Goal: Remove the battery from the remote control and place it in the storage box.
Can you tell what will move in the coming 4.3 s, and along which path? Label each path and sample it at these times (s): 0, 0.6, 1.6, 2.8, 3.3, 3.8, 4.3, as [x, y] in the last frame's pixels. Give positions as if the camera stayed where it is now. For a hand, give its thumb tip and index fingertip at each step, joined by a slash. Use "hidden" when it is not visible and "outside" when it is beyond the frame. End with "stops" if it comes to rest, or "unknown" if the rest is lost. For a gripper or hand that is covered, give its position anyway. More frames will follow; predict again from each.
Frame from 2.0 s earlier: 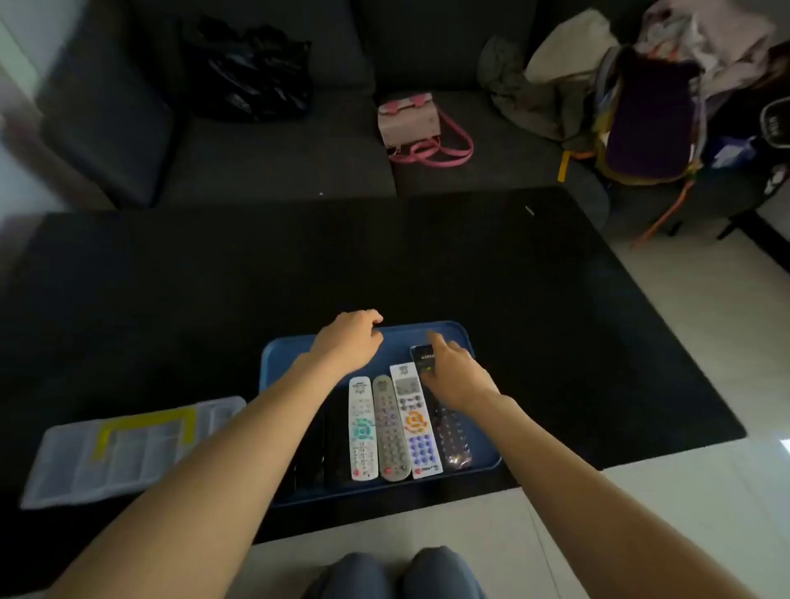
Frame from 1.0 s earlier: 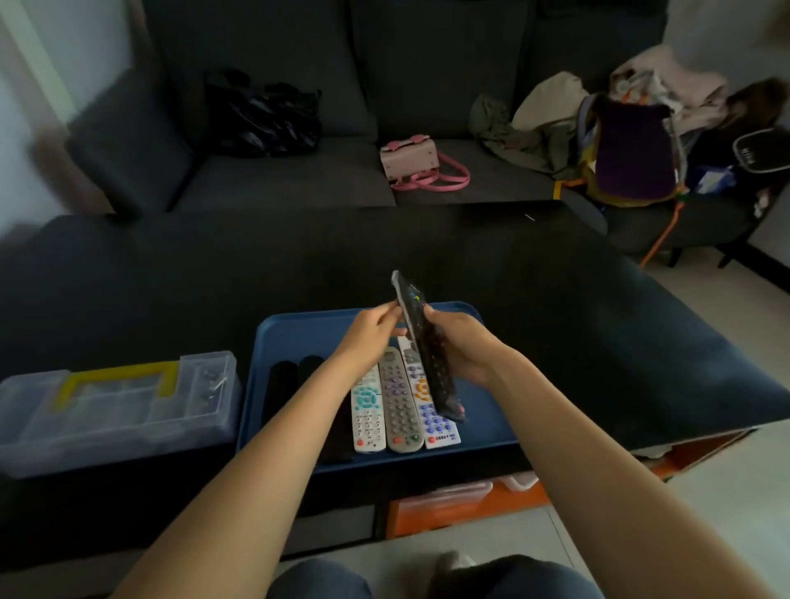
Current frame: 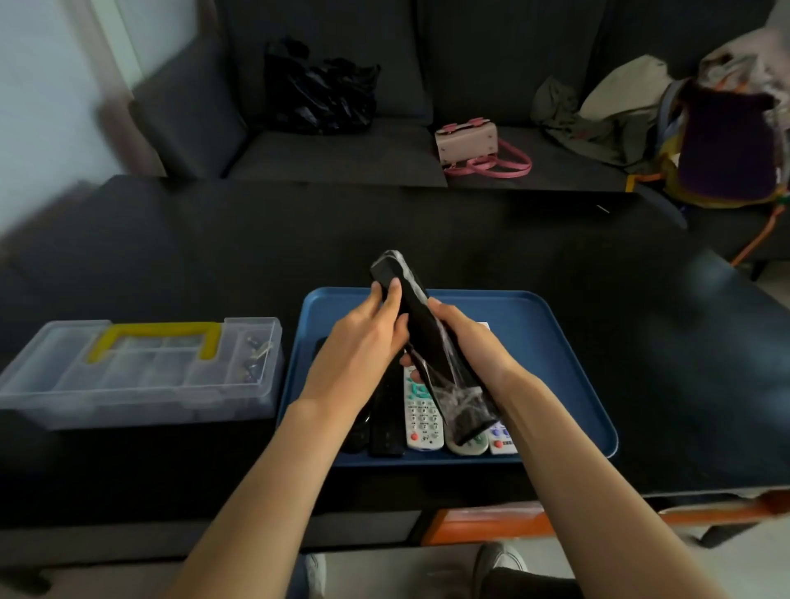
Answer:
black remote in plastic wrap: [434, 347] [441, 353] [560, 368] [508, 376] [510, 368] [506, 370] [502, 364]
purple battery: hidden hidden [534, 307] [467, 316] [474, 308] [473, 310] [473, 301]
purple battery: hidden hidden [544, 306] [476, 313] [483, 307] [482, 309] [482, 301]
left hand: [403, 318]/[393, 290] [412, 301]/[412, 272] [513, 305]/[513, 287] [456, 296]/[457, 295] [476, 324]/[471, 291] [474, 321]/[475, 298] [476, 327]/[479, 298]
right hand: [425, 300]/[403, 331] [438, 306]/[414, 328] [558, 317]/[525, 327] [488, 319]/[473, 330] [498, 312]/[476, 325] [492, 315]/[474, 329] [498, 307]/[473, 316]

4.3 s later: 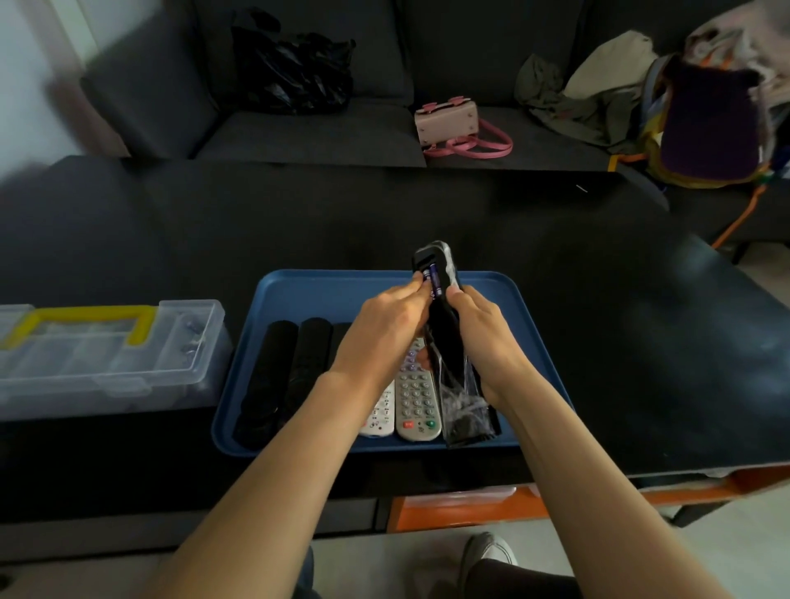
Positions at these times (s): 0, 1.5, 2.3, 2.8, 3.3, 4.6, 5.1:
black remote in plastic wrap: [451, 345] [446, 351] [440, 353] [439, 352] [440, 356] [436, 356] [434, 361]
purple battery: [427, 279] [399, 270] hidden hidden hidden hidden hidden
purple battery: [436, 279] [432, 285] [425, 290] [421, 286] [418, 292] [414, 290] [399, 289]
left hand: [430, 307]/[434, 276] [384, 248]/[400, 258] [420, 283]/[419, 277] [410, 274]/[413, 262] [406, 277]/[408, 271] [412, 279]/[410, 281] [398, 273]/[400, 276]
right hand: [451, 286]/[427, 296] [444, 292]/[420, 309] [436, 294]/[409, 309] [432, 290]/[408, 305] [433, 294]/[412, 310] [426, 292]/[412, 312] [418, 295]/[408, 317]

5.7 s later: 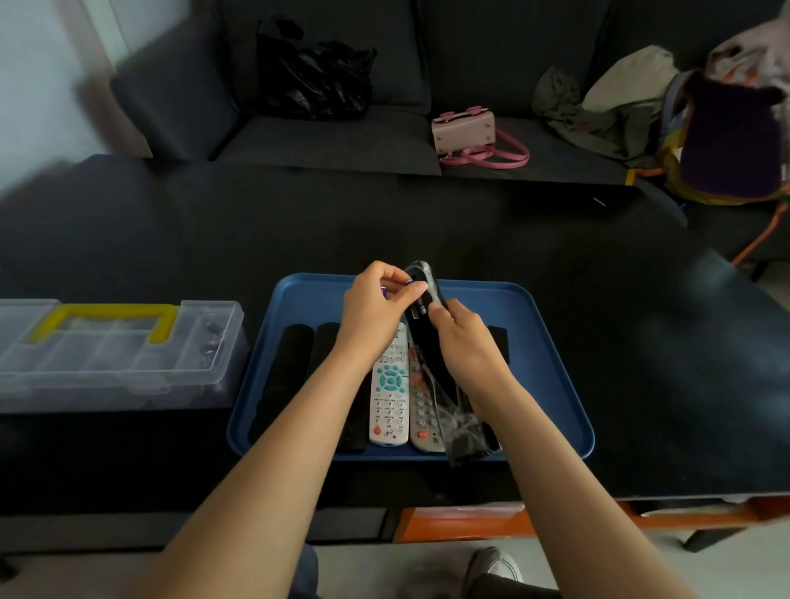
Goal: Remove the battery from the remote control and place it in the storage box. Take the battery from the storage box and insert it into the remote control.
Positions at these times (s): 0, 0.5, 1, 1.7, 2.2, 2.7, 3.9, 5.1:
black remote in plastic wrap: [441, 363] [390, 360] [160, 303] [197, 330] [193, 271] [246, 334] [81, 361] [274, 349]
clear storage box with yellow handle: [111, 353] [111, 353] [133, 354] [129, 355] [121, 360] [133, 359] [112, 356] [112, 356]
left hand: [423, 278]/[411, 276] [309, 275]/[341, 269] [38, 399]/[32, 315] [4, 387]/[3, 357] outside [29, 274]/[46, 272] outside [218, 338]/[200, 328]
right hand: [432, 299]/[419, 321] [365, 317]/[376, 247] [127, 372]/[131, 321] [154, 380]/[161, 320] [135, 347]/[147, 286] [200, 265]/[207, 281] [11, 337]/[63, 240] [235, 320]/[263, 251]

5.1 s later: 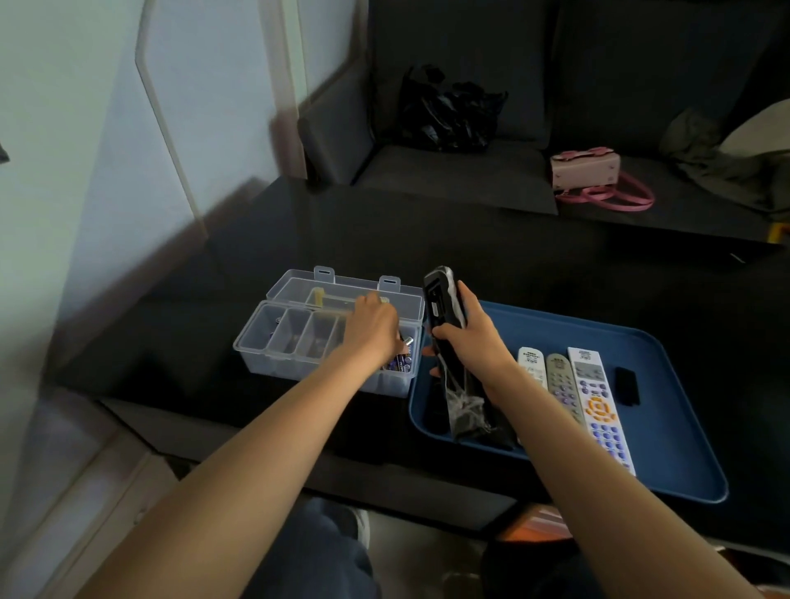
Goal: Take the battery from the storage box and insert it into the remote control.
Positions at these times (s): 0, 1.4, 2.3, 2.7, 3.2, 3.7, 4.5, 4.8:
black remote in plastic wrap: [454, 356] [435, 350] [437, 354] [436, 355] [468, 354] [508, 362] stops
black and gold battery: hidden hidden hidden [375, 317] [409, 311] [471, 300] [490, 313] [491, 317]
black and gold battery: hidden hidden hidden hidden [405, 320] [438, 305] [460, 316] [459, 318]
left hand: [405, 340]/[391, 330] [390, 332]/[392, 321] [398, 350]/[396, 348] [408, 325]/[403, 327] [411, 292]/[435, 297] [462, 299]/[467, 297] [487, 309]/[495, 300] [488, 313]/[488, 300]
right hand: [433, 330]/[451, 280] [418, 329]/[446, 278] [417, 333]/[440, 279] [416, 332]/[438, 280] [448, 324]/[455, 282] [488, 336]/[498, 292] [490, 333]/[499, 291] [492, 339]/[505, 290]

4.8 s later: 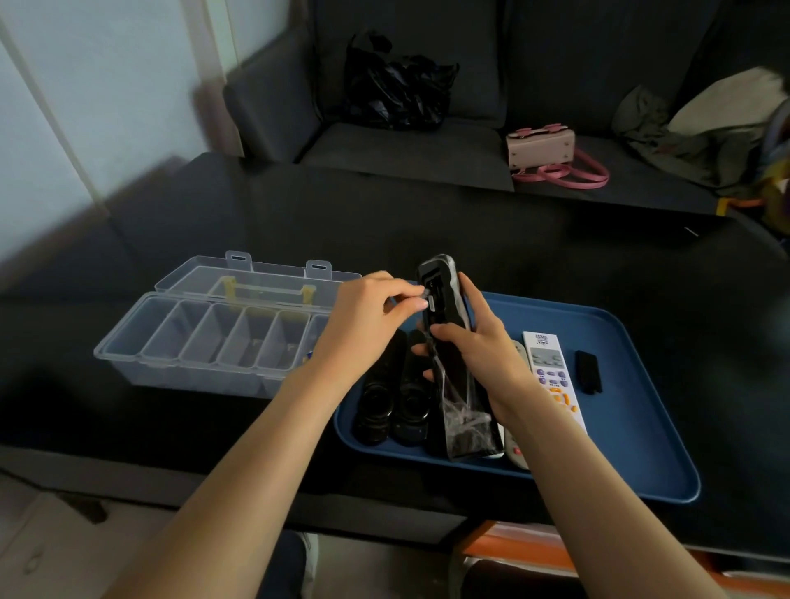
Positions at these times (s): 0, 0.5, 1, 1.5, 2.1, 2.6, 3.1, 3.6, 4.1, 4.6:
black remote in plastic wrap: [456, 357] [451, 359] [451, 362] [441, 365] [449, 355] [449, 356] [451, 369] [459, 367] [518, 384] [628, 408]
black and gold battery: [392, 303] [392, 308] [393, 312] [396, 299] [400, 284] [406, 282] [426, 296] [443, 300] [508, 320] [628, 348]
left hand: [424, 296]/[425, 280] [431, 306]/[436, 296] [435, 309]/[418, 297] [421, 316]/[420, 315] [403, 287]/[409, 274] [415, 282]/[419, 265] [433, 288]/[420, 280] [436, 290]/[440, 281] [477, 328]/[507, 298] [600, 386]/[607, 369]
right hand: [431, 327]/[446, 268] [448, 311]/[450, 269] [447, 313]/[446, 269] [436, 317]/[433, 271] [452, 304]/[446, 267] [443, 306]/[441, 264] [442, 319]/[427, 276] [454, 313]/[444, 273] [521, 330]/[524, 289] [641, 360]/[657, 327]

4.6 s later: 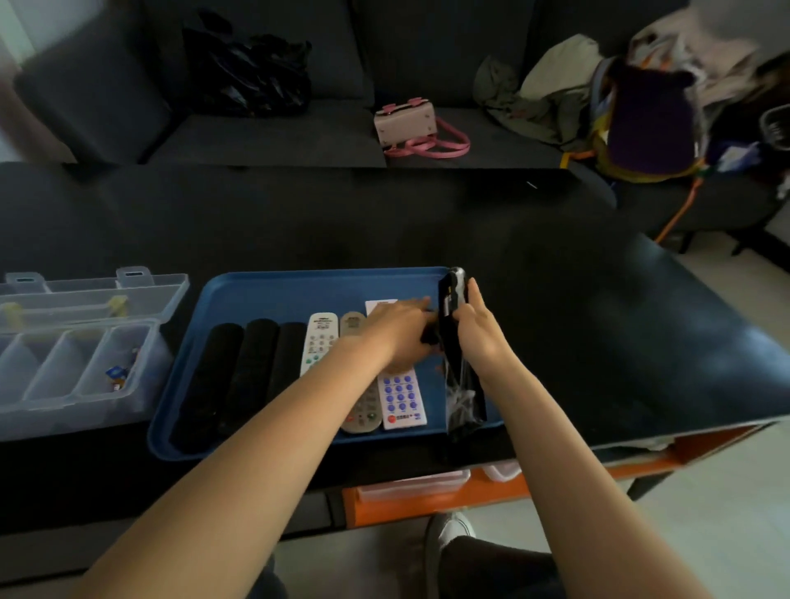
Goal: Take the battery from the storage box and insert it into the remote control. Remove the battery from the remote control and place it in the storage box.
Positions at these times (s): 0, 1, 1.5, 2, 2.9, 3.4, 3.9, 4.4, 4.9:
black remote in plastic wrap: [456, 353] [406, 343] [390, 341] [402, 343] [428, 354] [412, 331] stops
black battery cover: [430, 333] [397, 291] [390, 284] [397, 286] hidden hidden hidden hidden hidden
white remote with orange and blue buttons and black back: [396, 369] [396, 369] [396, 369] [396, 369] [396, 369] [380, 364] [367, 319] [309, 311] [264, 325]
left hand: [435, 338]/[444, 321] [396, 300]/[397, 268] [393, 297]/[387, 270] [369, 322]/[398, 270] [379, 325]/[390, 304] [374, 369]/[358, 309] [338, 295]/[337, 268] [320, 292]/[308, 245] [295, 274]/[271, 242]
right hand: [456, 306]/[473, 274] [419, 295]/[394, 288] [408, 291]/[382, 290] [417, 293]/[386, 294] [413, 320]/[425, 311] [374, 334]/[400, 321] [387, 292]/[375, 299] [340, 278]/[316, 299] [303, 280]/[268, 313]

